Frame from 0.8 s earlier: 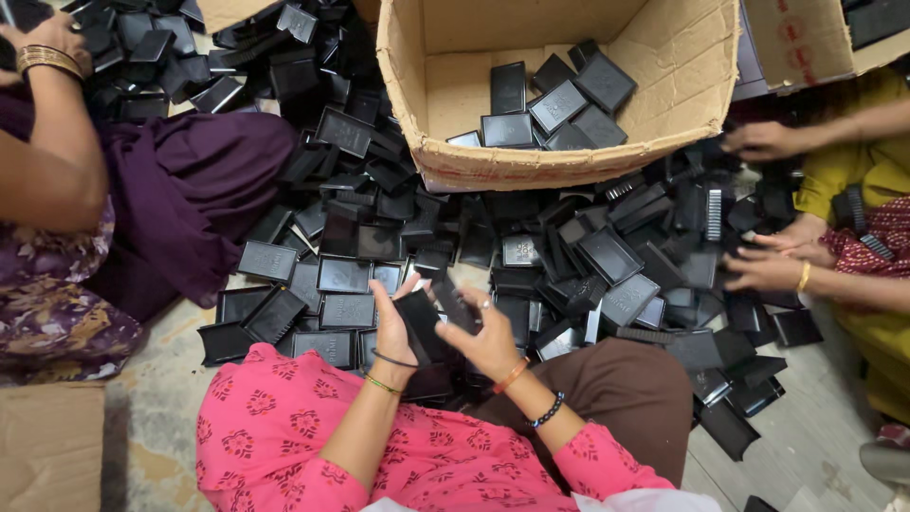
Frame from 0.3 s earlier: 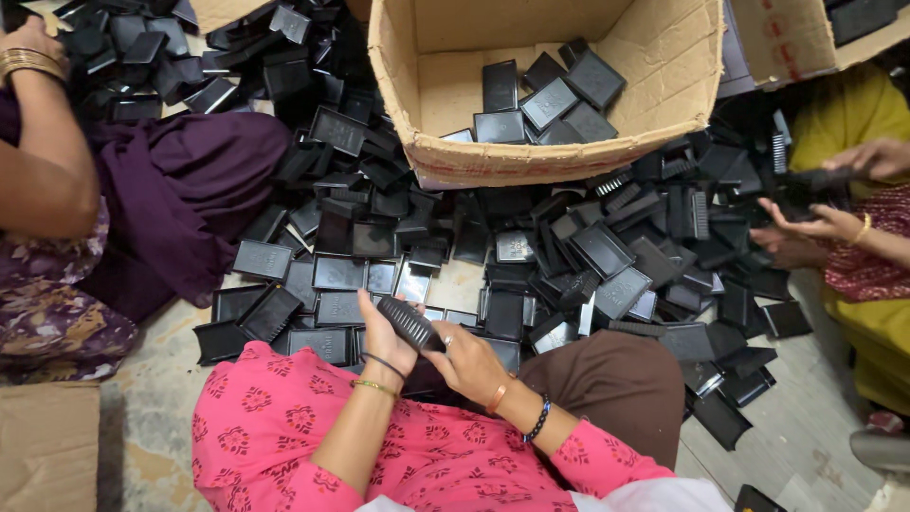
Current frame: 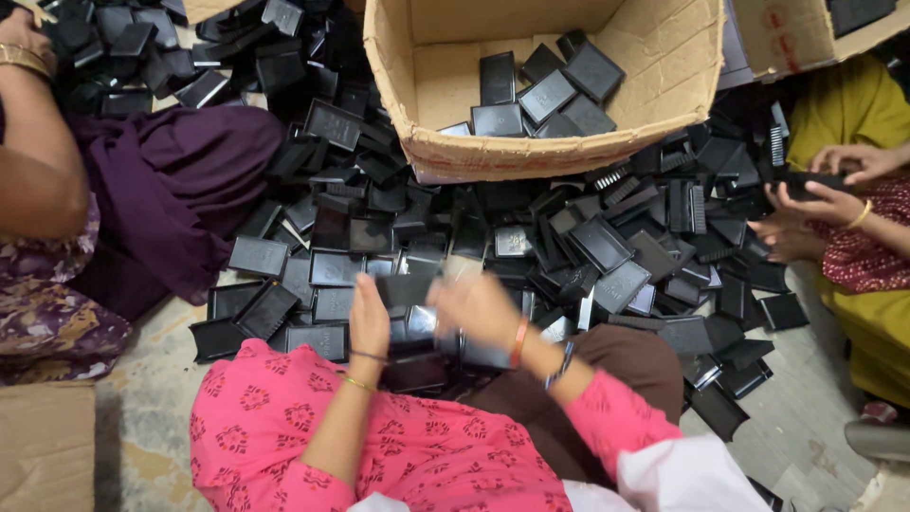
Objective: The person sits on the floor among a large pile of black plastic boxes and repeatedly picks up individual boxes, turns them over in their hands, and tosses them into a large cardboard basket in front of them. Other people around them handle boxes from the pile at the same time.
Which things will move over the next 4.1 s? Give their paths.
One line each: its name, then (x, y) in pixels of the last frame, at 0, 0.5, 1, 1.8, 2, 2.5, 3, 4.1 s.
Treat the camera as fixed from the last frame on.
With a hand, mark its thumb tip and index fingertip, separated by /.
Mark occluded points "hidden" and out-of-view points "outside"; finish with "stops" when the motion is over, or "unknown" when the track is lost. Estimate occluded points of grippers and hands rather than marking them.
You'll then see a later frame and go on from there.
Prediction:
black plastic box: (407, 292) (565, 99) (565, 99) (565, 99) (565, 99) (565, 99) (565, 99) hidden
black plastic box: hidden hidden (366, 319) (402, 316) (407, 310) (476, 152) (595, 93) (595, 93)
black plastic box: hidden hidden hidden hidden hidden hidden (390, 330) (426, 318)
left hand: (358, 281)/(379, 295) (354, 296)/(367, 302) (339, 290)/(351, 272) (345, 287)/(392, 274) (371, 287)/(389, 271) (356, 263)/(375, 251) (396, 323)/(378, 315) (376, 281)/(413, 272)
right hand: (444, 287)/(448, 303) (436, 301)/(435, 302) (409, 332)/(411, 321) (409, 348)/(411, 309) (407, 345)/(413, 303) (468, 226)/(470, 230) (416, 355)/(417, 347) (423, 352)/(432, 308)

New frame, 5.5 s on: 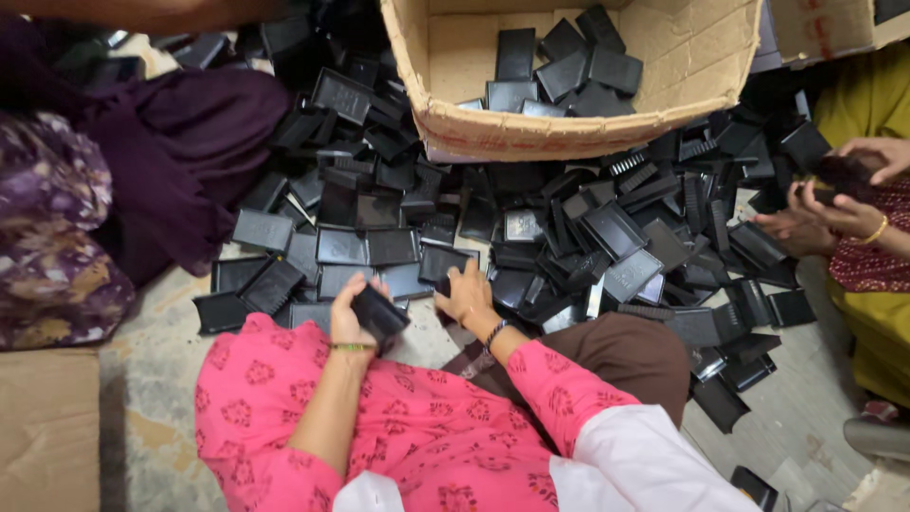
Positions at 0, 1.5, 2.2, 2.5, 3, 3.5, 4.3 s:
black plastic box: (380, 313) (472, 175) (606, 33) stops
bunch of black plastic box halves: (266, 282) (266, 282) (306, 262) (377, 262) (465, 287) (490, 277) (490, 277)
black plastic box half: hidden hidden hidden hidden hidden (403, 305) (439, 332)
left hand: (359, 281)/(361, 274) (306, 293)/(301, 264) (283, 360)/(275, 359) (356, 300)/(366, 296) (493, 328)/(487, 306) (401, 286)/(385, 287) (399, 314)/(395, 299)
right hand: (436, 298)/(452, 269) (496, 210)/(486, 206) (286, 321)/(250, 303) (365, 275)/(346, 265) (505, 262)/(485, 246) (407, 340)/(388, 313) (459, 341)/(447, 335)

